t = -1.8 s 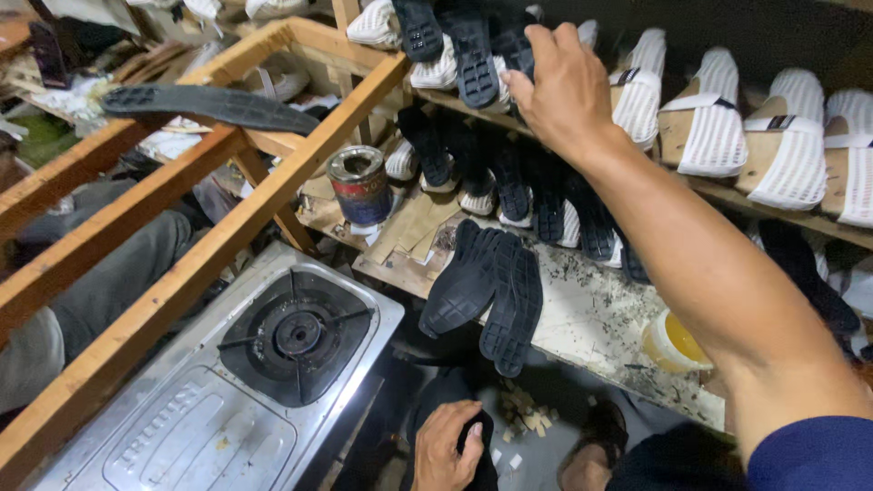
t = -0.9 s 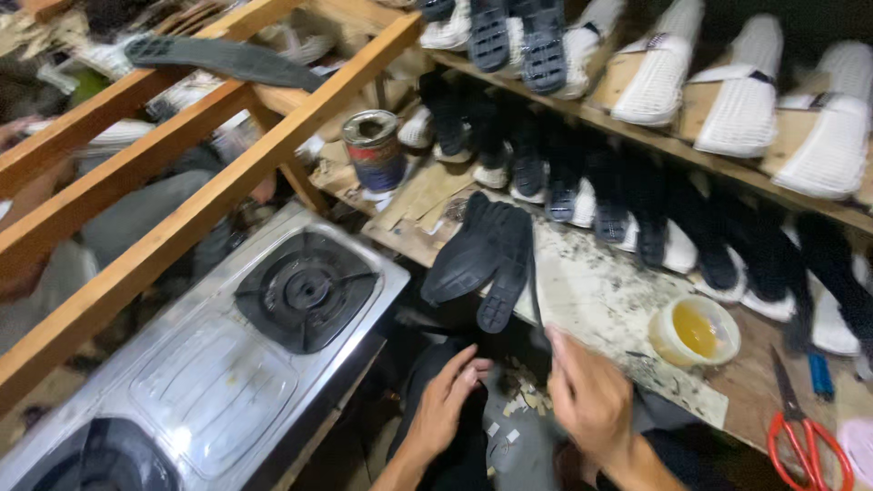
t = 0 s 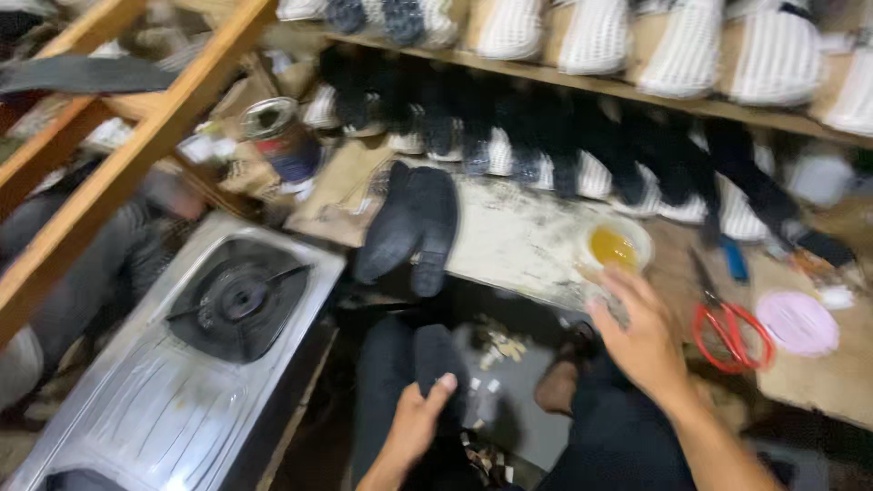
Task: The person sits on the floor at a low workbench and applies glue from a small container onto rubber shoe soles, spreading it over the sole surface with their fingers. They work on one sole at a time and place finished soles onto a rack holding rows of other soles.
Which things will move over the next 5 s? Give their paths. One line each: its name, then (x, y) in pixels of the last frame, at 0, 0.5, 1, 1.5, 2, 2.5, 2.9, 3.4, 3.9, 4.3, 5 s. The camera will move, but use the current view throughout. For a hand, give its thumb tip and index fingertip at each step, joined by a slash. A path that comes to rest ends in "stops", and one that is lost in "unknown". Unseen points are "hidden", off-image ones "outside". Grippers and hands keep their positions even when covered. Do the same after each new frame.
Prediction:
black rubber shoe sole: (436, 371) (432, 370) (478, 371) (481, 384) (490, 363) (478, 371) (462, 366) (459, 372) (477, 354) (466, 332) (479, 342)
left hand: (451, 381)/(459, 387) (435, 366)/(445, 359) (474, 355)/(492, 335) (475, 364)/(491, 345) (486, 369)/(495, 351) (474, 367)/(486, 347) (451, 365)/(463, 334) (456, 387)/(467, 347) (472, 368)/(482, 328) (470, 352)/(471, 314) (451, 375)/(467, 338)
right hand: (589, 305)/(599, 278) (587, 278)/(606, 251) (532, 397)/(509, 368) (539, 392)/(503, 375) (521, 387)/(519, 352) (532, 384)/(508, 375) (565, 349)/(556, 323) (586, 284)/(604, 250) (536, 400)/(509, 386) (539, 382)/(512, 370) (561, 363)/(586, 298)

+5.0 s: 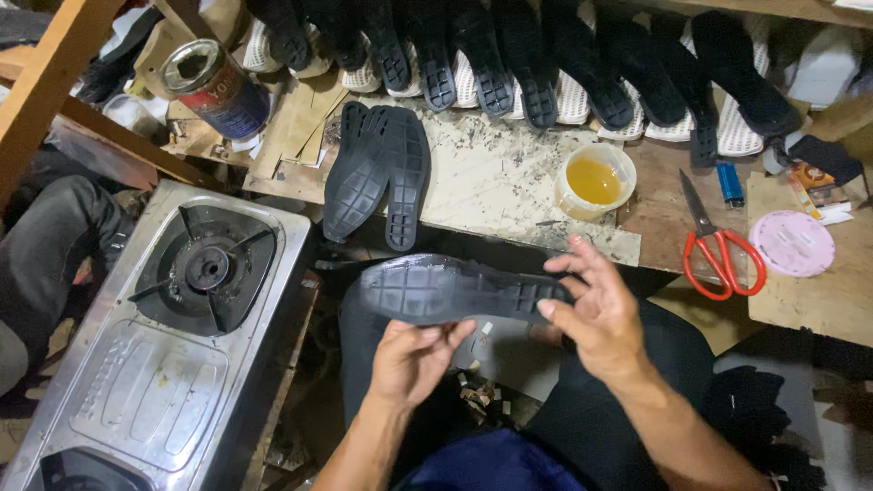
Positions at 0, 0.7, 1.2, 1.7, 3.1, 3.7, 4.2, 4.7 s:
black rubber shoe sole: (464, 292) (483, 330) (462, 330) (481, 328) (479, 327) (447, 326) (480, 331) (471, 317)
left hand: (434, 329)/(448, 290) (482, 350)/(492, 315) (461, 338)/(462, 306) (477, 332)/(483, 289) (474, 340)/(481, 296) (444, 339)/(448, 298) (469, 359)/(480, 293) (466, 326)/(472, 284)
right hand: (547, 306)/(571, 237) (511, 288)/(504, 237) (580, 209)/(601, 198) (523, 320)/(490, 298) (529, 291)/(498, 274) (573, 221)/(592, 185) (522, 333)/(487, 312) (518, 344)/(504, 323)

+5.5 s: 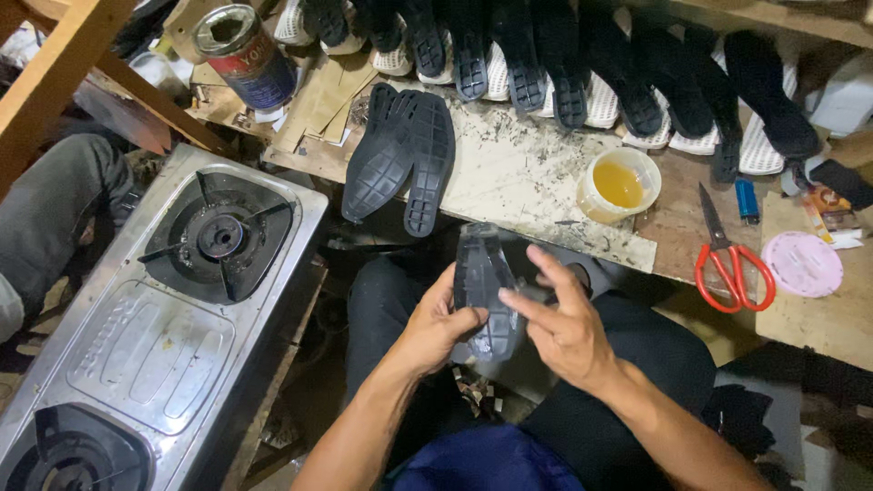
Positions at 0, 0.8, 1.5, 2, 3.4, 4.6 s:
black rubber shoe sole: (484, 293) (478, 317) (450, 336) (462, 335) (517, 253) outside
left hand: (481, 313)/(485, 260) (450, 334)/(477, 301) (385, 308)/(473, 277) (386, 292)/(482, 269) (369, 284)/(376, 257) (416, 292)/(423, 276)
right hand: (534, 319)/(507, 301) (545, 315)/(556, 241) (597, 215)/(610, 219) (509, 327)/(492, 294) (539, 301)/(567, 220) (488, 187)/(486, 141)

